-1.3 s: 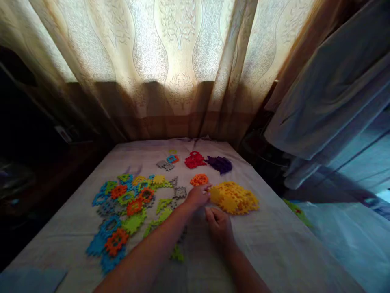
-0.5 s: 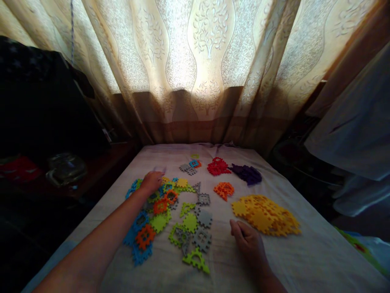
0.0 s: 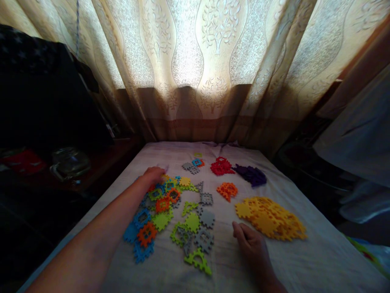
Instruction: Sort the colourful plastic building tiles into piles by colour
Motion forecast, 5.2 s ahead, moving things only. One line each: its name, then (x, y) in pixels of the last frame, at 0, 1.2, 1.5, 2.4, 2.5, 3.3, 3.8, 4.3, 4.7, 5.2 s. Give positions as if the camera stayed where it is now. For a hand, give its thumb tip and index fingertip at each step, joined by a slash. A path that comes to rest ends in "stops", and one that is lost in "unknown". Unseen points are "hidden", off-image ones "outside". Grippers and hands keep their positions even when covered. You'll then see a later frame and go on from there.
small yellow tile: (183, 176) (183, 176) (183, 176) (183, 176) (183, 176) (183, 176) (183, 176) (165, 166) (174, 163) (279, 232)
solid yellow square tile: (185, 181) (185, 181) (185, 181) (193, 180) (192, 180) (221, 223) (274, 212) hidden hidden hidden
left hand: (164, 179)/(164, 174) (235, 201)/(243, 198) (181, 186)/(184, 185) (189, 188)/(188, 180) (192, 186)/(190, 180) (213, 230)/(215, 211) (175, 195)/(177, 186) (163, 172)/(161, 167) (168, 167)/(165, 170) (220, 214)/(223, 213)
right hand: (233, 225)/(238, 241) (246, 220)/(246, 238) (242, 221)/(244, 238) (236, 222)/(240, 240) (236, 222)/(240, 240) (227, 223)/(225, 214) (279, 213)/(278, 208) (289, 217)/(287, 213) (285, 215)/(281, 211) (233, 218)/(229, 209)

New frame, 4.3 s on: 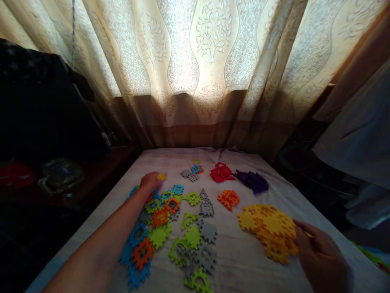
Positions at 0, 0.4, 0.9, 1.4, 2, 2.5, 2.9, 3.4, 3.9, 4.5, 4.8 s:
small yellow tile: (161, 177) (165, 175) (231, 233) hidden hidden hidden hidden hidden hidden hidden hidden
pile of yellow tiles: (270, 229) (270, 229) (270, 229) (270, 229) (273, 224) (271, 209) (273, 212) stops
mixed pile of green, blue and grey tiles: (171, 232) (171, 232) (171, 232) (171, 232) (171, 232) (171, 232) (171, 232) (171, 232) (171, 232) (155, 231) (158, 229)
left hand: (161, 180)/(159, 175) (165, 176)/(163, 179) (222, 228)/(225, 226) (169, 247)/(173, 232) (160, 254)/(164, 239) (159, 253)/(162, 237) (159, 253)/(163, 236) (160, 252)/(164, 237) (162, 253)/(167, 240) (132, 232)/(137, 219) (135, 189)/(135, 184)
right hand: (297, 229)/(294, 224) (291, 227)/(287, 222) (236, 232)/(231, 221) (298, 225)/(293, 217) (258, 233)/(275, 213) (262, 216)/(276, 199) (244, 220)/(248, 203) (245, 214)/(243, 207) (216, 198)/(219, 196) (192, 201)/(193, 194) (198, 217)/(200, 205)

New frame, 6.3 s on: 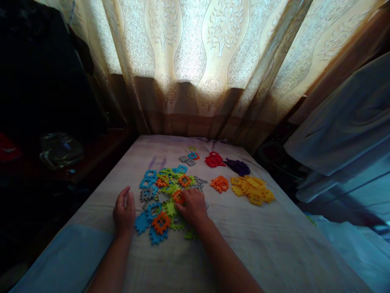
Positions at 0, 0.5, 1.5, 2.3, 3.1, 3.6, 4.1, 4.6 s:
orange square tile: (179, 197) (213, 173) hidden hidden hidden hidden hidden hidden
orange arch-cutout tile: (185, 181) (185, 181) (186, 179) (214, 175) hidden hidden hidden hidden
right hand: (178, 203)/(181, 195) (215, 176)/(214, 174) (186, 186)/(188, 180) (214, 178)/(216, 174) (199, 183)/(196, 182) (168, 190)/(166, 191) (161, 183)/(163, 183) (159, 184)/(160, 184)

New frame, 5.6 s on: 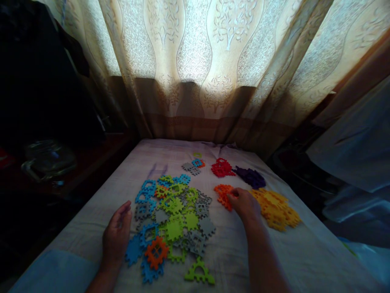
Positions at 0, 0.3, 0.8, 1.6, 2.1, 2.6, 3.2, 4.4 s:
small orange cutout tile: (160, 194) (160, 194) (160, 194) (175, 191) (184, 190) (233, 193) hidden hidden
orange four-pane window tile: (157, 252) (157, 252) (157, 252) (157, 252) (157, 252) (157, 252) (157, 252) (190, 200)
right hand: (230, 194)/(230, 195) (218, 192)/(216, 193) (162, 204)/(161, 193) (157, 199)/(159, 197) (185, 193)/(186, 189) (230, 192)/(233, 188) (222, 194)/(222, 192) (196, 201)/(197, 206)

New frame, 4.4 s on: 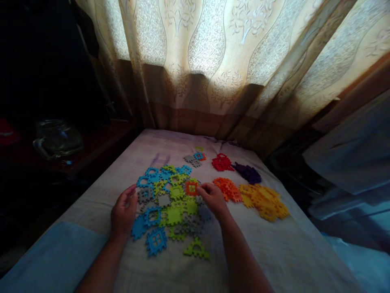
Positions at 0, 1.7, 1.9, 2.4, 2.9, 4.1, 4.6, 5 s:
orange open-frame tile: (203, 157) (198, 154) (198, 158) (235, 186) hidden hidden hidden hidden
mixed pile of green, blue and grey tiles: (171, 207) (171, 207) (171, 207) (171, 207) (171, 207) (166, 201) (166, 198) (164, 195)
left hand: (136, 194)/(135, 188) (136, 195)/(135, 190) (136, 195)/(135, 190) (136, 194)/(135, 189) (136, 194)/(137, 188) (135, 195)/(137, 188) (169, 240)/(175, 226) (181, 258)/(189, 247)
right hand: (197, 189)/(197, 194) (196, 158)/(196, 157) (201, 160)/(198, 160) (240, 186)/(234, 181) (215, 217)/(217, 200) (190, 187)/(188, 181) (192, 222)/(183, 206) (200, 207)/(199, 193)

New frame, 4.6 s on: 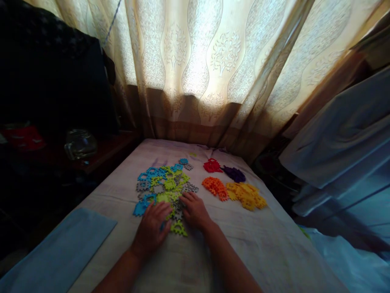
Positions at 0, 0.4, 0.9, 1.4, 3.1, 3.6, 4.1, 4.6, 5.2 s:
pile of yellow tiles: (246, 195) (246, 195) (246, 195) (246, 195) (246, 195) (246, 195) (240, 188) (244, 188) (245, 191)
pile of orange tiles: (215, 187) (215, 187) (209, 182) (203, 175) (206, 177) stops
left hand: (168, 219)/(173, 208) (177, 234)/(184, 226) (176, 232)/(182, 222) (176, 232)/(182, 221) unknown
right hand: (186, 209)/(179, 197) (193, 198)/(192, 187) (204, 185)/(213, 176) (199, 178)/(206, 169) unknown

